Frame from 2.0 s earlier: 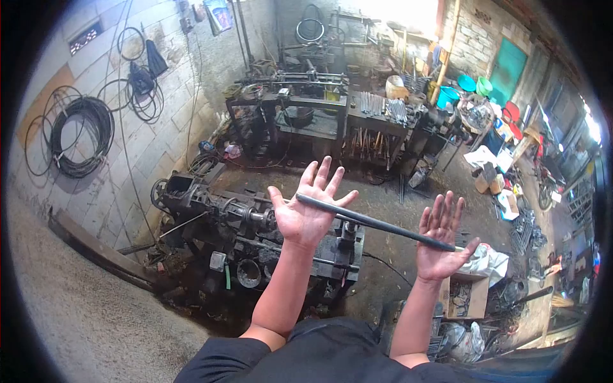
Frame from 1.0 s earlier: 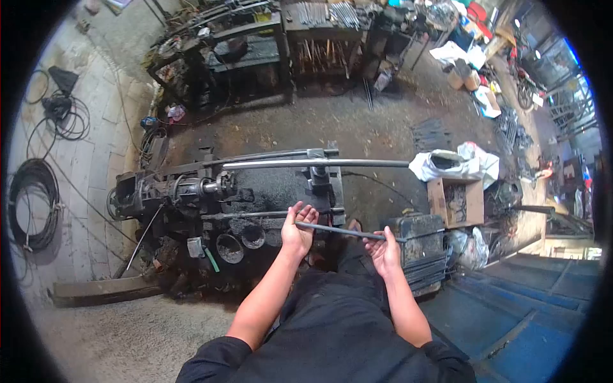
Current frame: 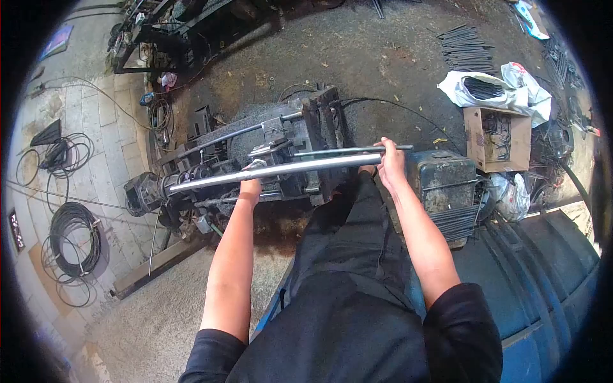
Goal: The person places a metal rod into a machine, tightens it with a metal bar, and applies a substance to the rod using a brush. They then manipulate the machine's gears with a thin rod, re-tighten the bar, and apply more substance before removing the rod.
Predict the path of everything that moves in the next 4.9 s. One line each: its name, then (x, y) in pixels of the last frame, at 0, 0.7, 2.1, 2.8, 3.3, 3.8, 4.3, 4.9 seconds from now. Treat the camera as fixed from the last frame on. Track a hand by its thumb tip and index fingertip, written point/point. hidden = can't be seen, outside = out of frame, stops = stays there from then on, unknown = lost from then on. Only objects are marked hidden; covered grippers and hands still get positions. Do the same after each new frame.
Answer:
dark metal rod: (352, 149) (345, 146) (254, 160) (259, 160) (258, 161) (254, 163) (252, 168) (252, 168)
long shiny handle bar: (274, 170) (274, 170) (238, 165) (251, 170) (248, 182) (221, 202) (237, 176) (242, 171)
left hand: (260, 164)/(264, 165) (259, 162)/(261, 164) (235, 162)/(239, 158) (232, 163)/(239, 155) (234, 164)/(239, 157) (226, 169)/(238, 164) (220, 219)/(214, 217) (200, 183)/(196, 181)
right hand: (386, 138)/(377, 145) (366, 132)/(358, 140) (231, 182)/(229, 183) (256, 188)/(232, 168) (250, 189)/(241, 163) (230, 216)/(240, 203) (253, 108)/(290, 99) (294, 145)/(319, 144)

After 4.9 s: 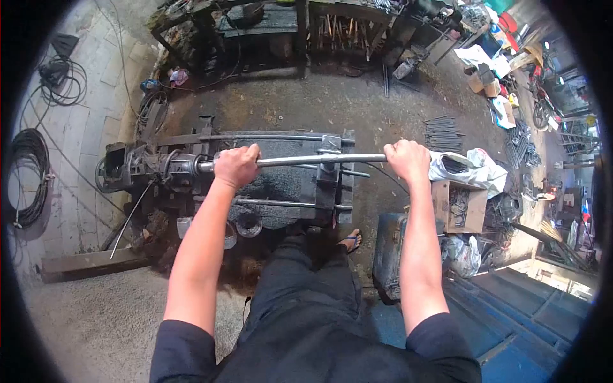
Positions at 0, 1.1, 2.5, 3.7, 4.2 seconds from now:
red-handled brush: hidden hidden (345, 262) (296, 238) (299, 229)
left hand: (257, 159)/(253, 155) (266, 173)/(263, 161) (322, 217)/(316, 215) (278, 171)/(279, 165) (281, 169)/(274, 165)
right hand: (391, 148)/(398, 155) (384, 197)/(397, 172) (337, 282)/(338, 277) (299, 261)/(294, 259) (300, 249)/(295, 250)

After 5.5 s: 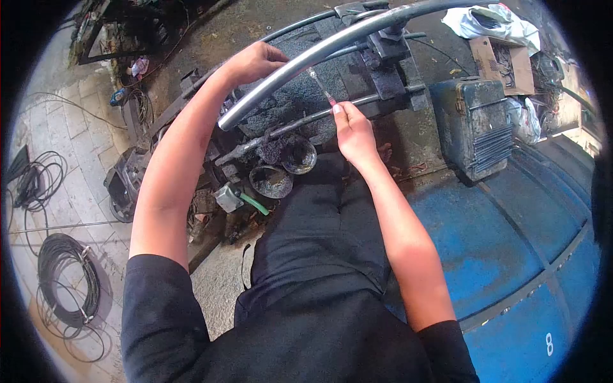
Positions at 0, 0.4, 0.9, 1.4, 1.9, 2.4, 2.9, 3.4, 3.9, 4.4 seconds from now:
red-handled brush: (328, 95) (327, 95) (327, 95) (326, 95) (340, 112) (322, 97) (336, 123) (300, 179) (283, 181) (281, 180)
left hand: (286, 69)/(289, 65) (288, 70)/(291, 67) (288, 69)/(290, 67) (287, 69)/(292, 66) (287, 70)/(290, 66) (278, 115)/(278, 109) (289, 70)/(282, 70) (289, 70)/(285, 69) (277, 71)/(284, 62) (286, 70)/(287, 64)
right hand: (337, 107)/(336, 111) (335, 106)/(336, 108) (336, 106)/(337, 111) (335, 106)/(336, 112) (349, 125)/(348, 128) (331, 109)/(330, 111) (344, 136)/(339, 148) (322, 190)/(319, 178) (296, 192)/(290, 183) (293, 194)/(292, 187)

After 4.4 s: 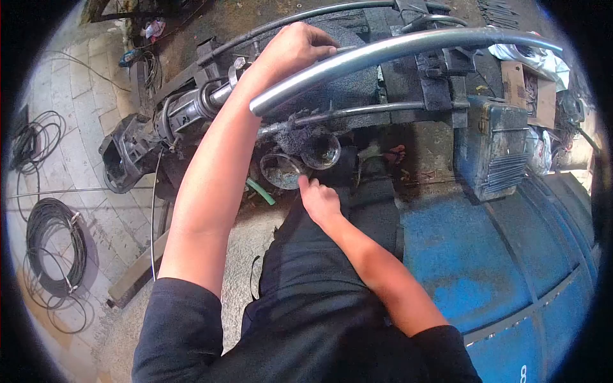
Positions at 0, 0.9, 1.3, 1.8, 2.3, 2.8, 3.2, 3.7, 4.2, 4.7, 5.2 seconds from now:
red-handled brush: (296, 172) (296, 171) (366, 98) (369, 93) (369, 104) (364, 87) (359, 86) (365, 92) (350, 103) (360, 96) (376, 106)
short metal pin: hidden hidden hidden hidden hidden hidden (331, 99) (362, 97) (389, 96) (412, 96) (412, 96)
left hand: (333, 54)/(333, 46) (333, 49)/(332, 50) (335, 54)/(334, 51) (334, 53)/(333, 49) (333, 57)/(333, 53) (297, 81)/(300, 76) (328, 108)/(331, 106) (397, 130)/(390, 125) (403, 118)/(409, 105) (404, 125)/(398, 108) (389, 144)/(385, 144)
right hand: (307, 190)/(307, 181) (308, 191)/(308, 180) (371, 118)/(374, 110) (373, 109)/(375, 102) (375, 125)/(376, 117) (368, 96)/(369, 91) (364, 95)/(367, 90) (371, 104)/(373, 100) (364, 116)/(367, 106) (367, 108)/(368, 100) (387, 127)/(390, 119)

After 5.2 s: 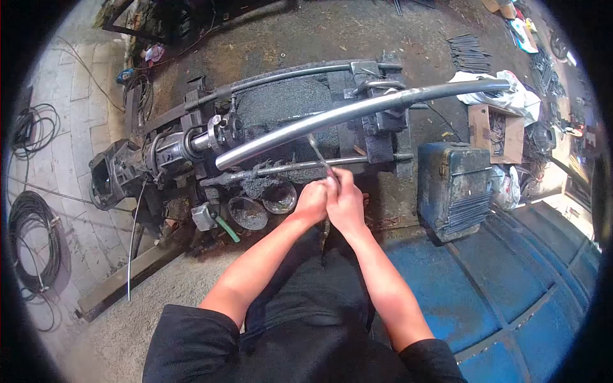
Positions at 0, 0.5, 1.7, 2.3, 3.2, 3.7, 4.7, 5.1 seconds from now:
red-handled brush: (324, 161) (364, 188) hidden hidden hidden hidden hidden hidden
thin silver rod: (132, 239) (132, 239) (132, 239) (120, 249) (118, 207) (105, 210) (108, 202) (132, 229)
left hand: (336, 193)/(334, 193) (360, 185)/(361, 190) (201, 235)/(200, 226) (112, 255)/(101, 247) (93, 183)/(87, 173) (98, 184)/(93, 173) (94, 187)/(92, 178) (105, 206)/(93, 203)
right hand: (332, 179)/(335, 172) (361, 204)/(366, 198) (205, 251)/(191, 235) (107, 239)/(108, 242) (106, 205)/(109, 189) (101, 220)/(101, 208) (102, 208)/(106, 200) (127, 244)/(134, 234)

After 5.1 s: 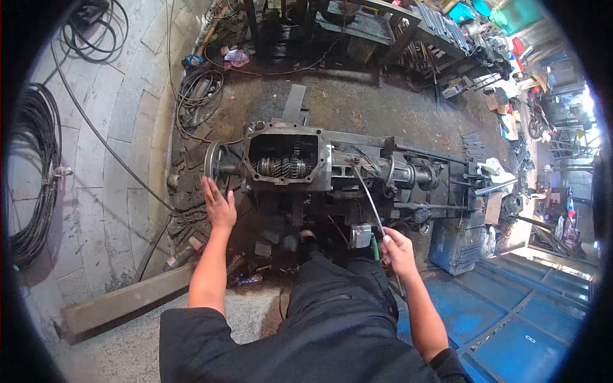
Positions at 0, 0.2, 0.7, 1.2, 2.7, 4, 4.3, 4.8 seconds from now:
thin silver rod: (379, 224) (371, 228) (338, 215) (329, 201) (390, 237) (367, 239) stops
left hand: (229, 191)/(210, 177) (227, 194)/(208, 181) (228, 156)/(217, 145) (230, 160)/(219, 150) (384, 220)/(385, 209) (429, 213)/(425, 208) (420, 166)/(416, 160) (416, 155)/(412, 153)
right hand: (384, 237)/(379, 230) (374, 240)/(371, 224) (335, 212)/(327, 200) (327, 198)/(328, 183) (390, 222)/(382, 217) (494, 195)/(495, 191) (494, 176)/(487, 171) (489, 179)/(483, 174)

